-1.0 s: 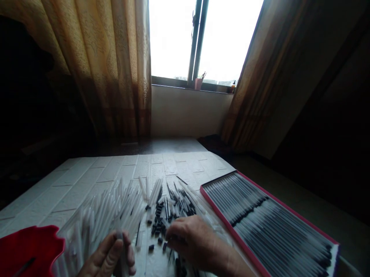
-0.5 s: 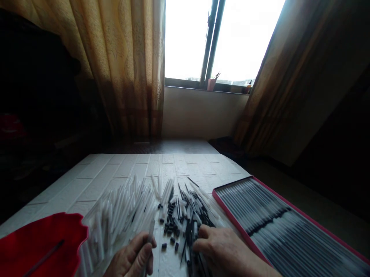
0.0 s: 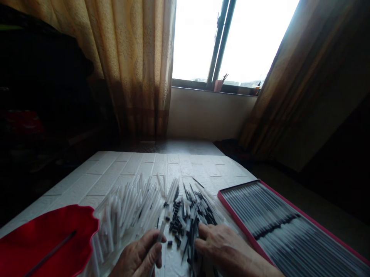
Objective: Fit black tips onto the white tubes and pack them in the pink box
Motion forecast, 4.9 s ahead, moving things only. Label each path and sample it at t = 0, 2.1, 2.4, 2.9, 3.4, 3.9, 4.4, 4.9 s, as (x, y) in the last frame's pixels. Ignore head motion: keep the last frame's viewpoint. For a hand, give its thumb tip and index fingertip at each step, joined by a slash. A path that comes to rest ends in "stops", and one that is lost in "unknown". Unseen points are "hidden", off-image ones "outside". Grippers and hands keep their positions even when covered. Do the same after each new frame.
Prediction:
translucent white pen tube: hidden (165, 238) (151, 240) (158, 237) (160, 238) (161, 240) (161, 240) (164, 243)
right hand: (204, 246)/(206, 255) (180, 232)/(173, 219) (180, 229)/(176, 235) (176, 237)/(172, 239) (177, 230)/(172, 231) (177, 230)/(171, 231) (177, 232)/(170, 234) (175, 236)/(174, 241)

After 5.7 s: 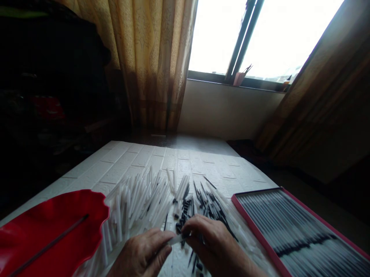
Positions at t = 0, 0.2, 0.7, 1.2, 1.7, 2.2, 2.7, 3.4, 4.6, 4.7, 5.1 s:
left hand: (169, 247)/(177, 241) (169, 248)/(179, 242) (172, 254)/(180, 245) (169, 249)/(178, 243) (171, 253)/(179, 252) (168, 245)/(177, 241) (168, 248)/(179, 242) stops
right hand: (189, 237)/(183, 238) (187, 236)/(186, 240) (184, 232)/(195, 253) (187, 237)/(185, 239) (183, 232)/(197, 253) (188, 234)/(182, 234) (188, 234)/(185, 238) (190, 232)/(187, 239) (189, 237)/(186, 242) stops

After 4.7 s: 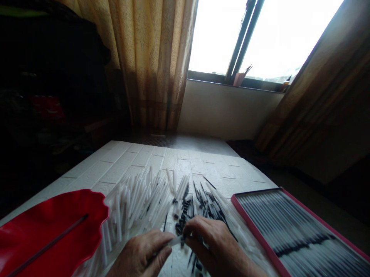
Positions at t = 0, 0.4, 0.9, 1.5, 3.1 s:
translucent white pen tube: (172, 242) (173, 242) (172, 240) (163, 230) (163, 225)
small black tip: (183, 238) (183, 238) (189, 232) hidden hidden
left hand: (169, 250)/(178, 244) (169, 248)/(179, 244) (168, 249)/(178, 236) (159, 229)/(163, 223) (163, 230)/(165, 241)
right hand: (188, 237)/(186, 240) (189, 237)/(185, 241) (193, 233)/(189, 236) (193, 253)/(187, 252) (171, 235)/(170, 235)

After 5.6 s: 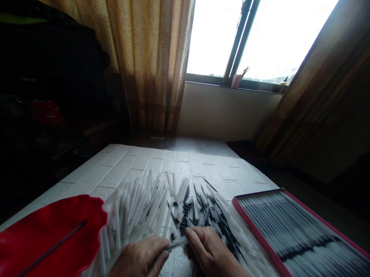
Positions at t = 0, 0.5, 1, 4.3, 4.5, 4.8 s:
right hand: (182, 226)/(193, 258) (181, 226)/(185, 256) (182, 222)/(192, 251) (232, 205)/(230, 211) (202, 208)/(203, 214) (191, 198)/(184, 198)

